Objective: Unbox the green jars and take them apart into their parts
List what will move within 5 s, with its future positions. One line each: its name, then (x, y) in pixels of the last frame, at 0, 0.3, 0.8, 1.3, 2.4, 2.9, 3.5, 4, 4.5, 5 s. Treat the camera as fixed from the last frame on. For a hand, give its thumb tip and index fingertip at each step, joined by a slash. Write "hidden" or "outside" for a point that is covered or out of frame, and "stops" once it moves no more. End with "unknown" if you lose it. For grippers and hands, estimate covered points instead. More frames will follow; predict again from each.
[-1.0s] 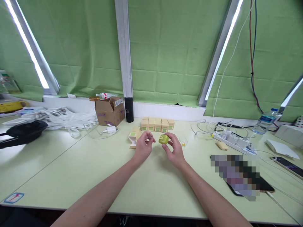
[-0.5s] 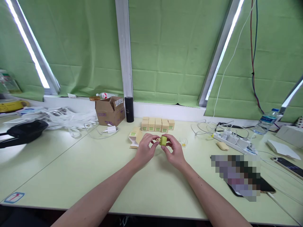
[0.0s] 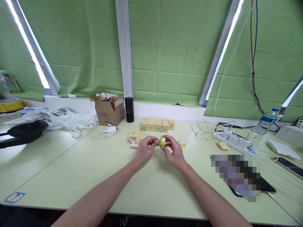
green jar lid: (162, 141) (162, 141) (162, 139) (161, 142) (162, 145) (163, 143) (162, 142) (158, 139) (152, 133) (149, 133)
small yellow lid fitting: (158, 141) (157, 141) (158, 139) hidden hidden hidden (163, 144) (163, 144) (164, 140) (161, 141)
left hand: (158, 142)/(159, 143) (158, 142)/(159, 143) (160, 142)/(159, 138) (160, 146)/(161, 136) (161, 146)/(164, 141) (161, 146)/(163, 139) (161, 146)/(162, 138) (157, 143)/(157, 135) (151, 132)/(150, 134) (146, 131)/(148, 136)
right hand: (162, 146)/(162, 137) (162, 147)/(162, 137) (162, 144)/(162, 135) (164, 146)/(162, 135) (166, 143)/(163, 145) (166, 143)/(164, 147) (167, 144)/(164, 148) (167, 143)/(166, 146) (168, 139)/(165, 141) (162, 144)/(160, 144)

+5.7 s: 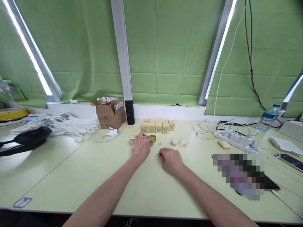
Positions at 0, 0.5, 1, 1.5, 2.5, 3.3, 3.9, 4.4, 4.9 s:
small tan carton with green label: (172, 125) (172, 125) (172, 125) (172, 125) (172, 125) (171, 125) (177, 121) (161, 150) (161, 150)
left hand: (152, 142)/(153, 145) (152, 144)/(152, 147) (151, 144)/(152, 143) (150, 144)/(152, 143) (158, 156)/(162, 157) (158, 156)/(162, 157) (158, 151)/(161, 151) (153, 148)/(157, 140) (153, 151)/(157, 140)
right hand: (164, 156)/(162, 157) (163, 155)/(160, 153) (161, 153)/(159, 150) (161, 153)/(159, 146) (176, 138)/(173, 138) (174, 129)/(172, 122) (179, 122)/(181, 117) (165, 153)/(165, 143) (172, 151)/(169, 141)

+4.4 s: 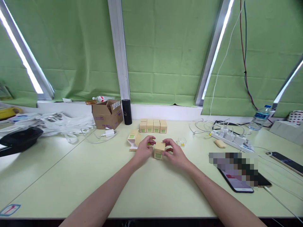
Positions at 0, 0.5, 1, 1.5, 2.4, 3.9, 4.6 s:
small tan carton with green label: (159, 150) (159, 151) (161, 149) (162, 145) stops
left hand: (151, 149)/(155, 140) (151, 152)/(154, 140) (160, 154)/(158, 144) (163, 150)/(161, 141) (163, 150)/(162, 144) (163, 154)/(164, 141) (162, 153)/(163, 137)
right hand: (163, 153)/(163, 143) (170, 151)/(167, 141) (170, 148)/(168, 141) (164, 151)/(167, 139) (168, 148)/(169, 138) (182, 141)/(181, 133) (174, 145)/(169, 140)

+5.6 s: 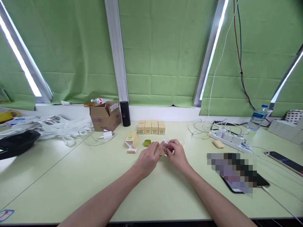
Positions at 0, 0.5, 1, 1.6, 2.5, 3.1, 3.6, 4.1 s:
small tan carton with green label: (161, 149) (157, 144) (151, 135) (150, 136) (160, 142) (163, 139) stops
green jar lid with loop handle: hidden (167, 143) (171, 146) (162, 156) stops
clear jar body: hidden (163, 144) (167, 147) (162, 162) stops
left hand: (158, 153)/(164, 142) (155, 149)/(161, 137) (148, 142)/(147, 129) (146, 136)/(146, 134) (154, 141)/(157, 137) (159, 148)/(159, 137) (159, 148)/(159, 137) (159, 152)/(160, 138)
right hand: (166, 148)/(165, 150) (171, 140)/(171, 144) (173, 139)/(173, 143) (162, 152)/(163, 154) (164, 147)/(162, 147) (165, 143)/(164, 142) stops

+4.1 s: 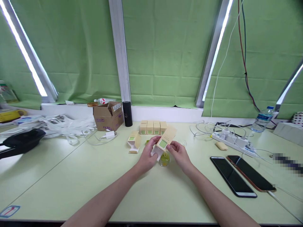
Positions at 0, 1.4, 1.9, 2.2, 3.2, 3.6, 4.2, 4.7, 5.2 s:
small tan carton with green label: (165, 140) (166, 141) (167, 141) (168, 143) (167, 146) (159, 136) (119, 128) (123, 142) (124, 143)
left hand: (161, 152)/(162, 138) (159, 149)/(162, 141) (163, 150)/(162, 140) (162, 148)/(163, 142) (153, 144)/(157, 145) (148, 140)/(149, 140) (115, 132)/(112, 130) (119, 141)/(117, 141) (122, 140)/(120, 142)
right hand: (166, 145)/(166, 144) (169, 145)/(164, 146) (171, 142)/(166, 144) (171, 142)/(168, 142) (173, 146)/(173, 140) (173, 144)/(173, 141) (173, 143)/(173, 141) stops

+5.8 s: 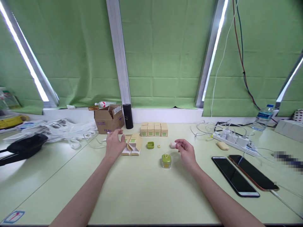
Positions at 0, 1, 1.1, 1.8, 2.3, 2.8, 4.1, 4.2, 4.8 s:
green jar lid with loop handle: (166, 158) (165, 153) (164, 150) (165, 145) (167, 144) (164, 149) (163, 151) (162, 150) (154, 144)
clear jar body: (166, 165) (166, 159) (165, 155) (168, 149) (170, 148) (169, 149) (166, 153) (167, 153) (170, 149)
left hand: (123, 136)/(124, 133) (166, 158)/(164, 151) (164, 154)/(163, 149) (159, 144)/(160, 148) (161, 145)/(161, 148) (160, 149)/(160, 151) (158, 150)/(159, 153) (158, 149)/(158, 152) (151, 140)/(148, 145)
right hand: (176, 143)/(175, 143) (173, 155)/(169, 148) (172, 156)/(168, 148) (170, 148)/(166, 145) (171, 149)/(170, 140) (167, 155)/(167, 140) (166, 159)/(164, 144) (167, 159)/(165, 143) (172, 154)/(168, 144)

